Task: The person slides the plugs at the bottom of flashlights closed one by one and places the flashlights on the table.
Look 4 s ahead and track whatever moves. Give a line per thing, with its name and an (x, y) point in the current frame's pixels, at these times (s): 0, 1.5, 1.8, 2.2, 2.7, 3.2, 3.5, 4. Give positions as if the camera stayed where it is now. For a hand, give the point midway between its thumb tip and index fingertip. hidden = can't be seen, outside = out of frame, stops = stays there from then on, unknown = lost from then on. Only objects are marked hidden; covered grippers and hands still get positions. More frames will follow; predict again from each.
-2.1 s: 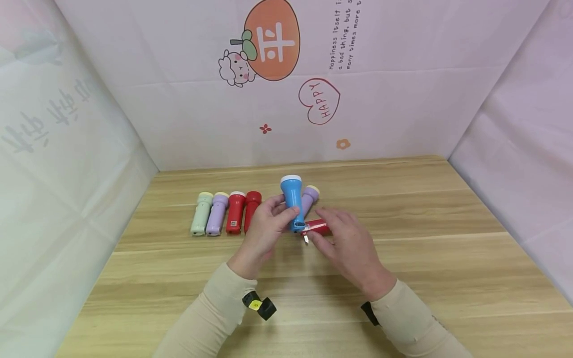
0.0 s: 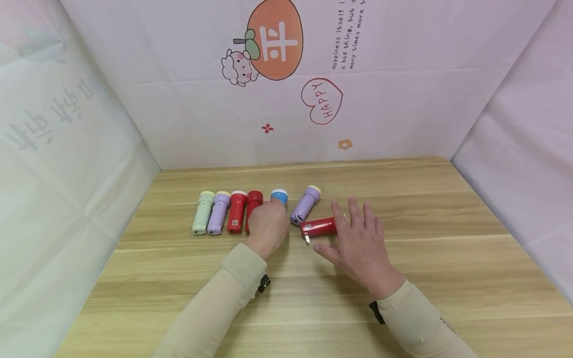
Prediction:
left hand: (283, 208) (283, 223) (281, 223) (280, 223) (281, 222) (280, 207) (287, 195) (305, 205)

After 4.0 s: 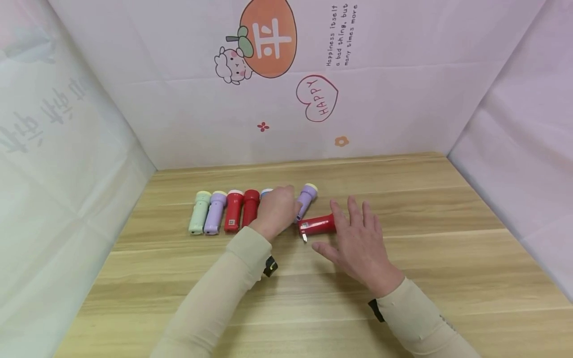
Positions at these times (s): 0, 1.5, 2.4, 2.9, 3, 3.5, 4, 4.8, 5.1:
left hand: (301, 203) (310, 210) (305, 208) (304, 205) (304, 204) (305, 201) (305, 195) (305, 200) (306, 201)

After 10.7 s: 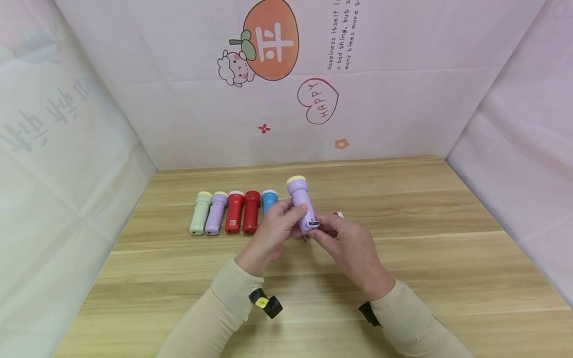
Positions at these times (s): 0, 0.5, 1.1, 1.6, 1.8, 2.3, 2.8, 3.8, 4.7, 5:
lilac flashlight with yellow rim: (303, 204) (303, 204) (303, 204) (303, 203) (303, 203) (303, 203) (303, 204) (291, 196) (289, 202) (290, 203)
left hand: (313, 204) (313, 204) (313, 204) (313, 203) (313, 202) (313, 202) (311, 202) (297, 194) (294, 200) (295, 202)
right hand: (316, 227) (316, 227) (316, 228) (316, 227) (316, 227) (316, 229) (316, 229) (335, 215) (340, 216) (340, 217)

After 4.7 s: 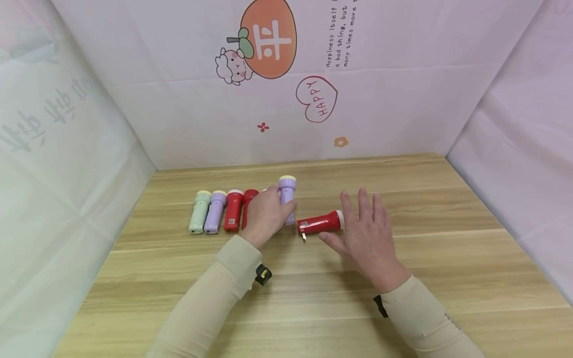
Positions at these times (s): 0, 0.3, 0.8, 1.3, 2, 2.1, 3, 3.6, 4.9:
left hand: (293, 199) (294, 201) (297, 208) (295, 210) (296, 210) (296, 211) (298, 208) (320, 212) (327, 225)

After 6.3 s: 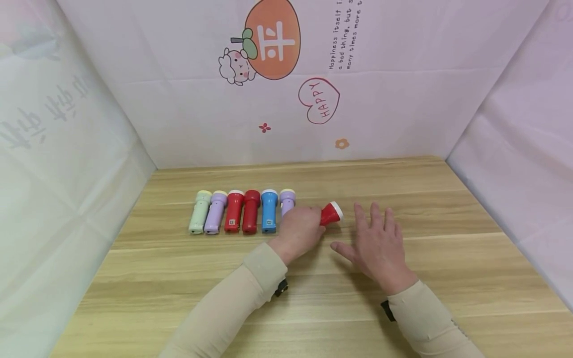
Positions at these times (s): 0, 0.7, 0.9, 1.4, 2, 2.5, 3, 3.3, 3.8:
red flashlight with white rim: (321, 219) (312, 214) (310, 214) (306, 213) (303, 209) stops
left hand: (325, 225) (320, 214) (317, 212) (315, 210) (312, 207) (311, 205) stops
right hand: (352, 225) (347, 223) (345, 222) (338, 222) (332, 222) (323, 225) (319, 227) stops

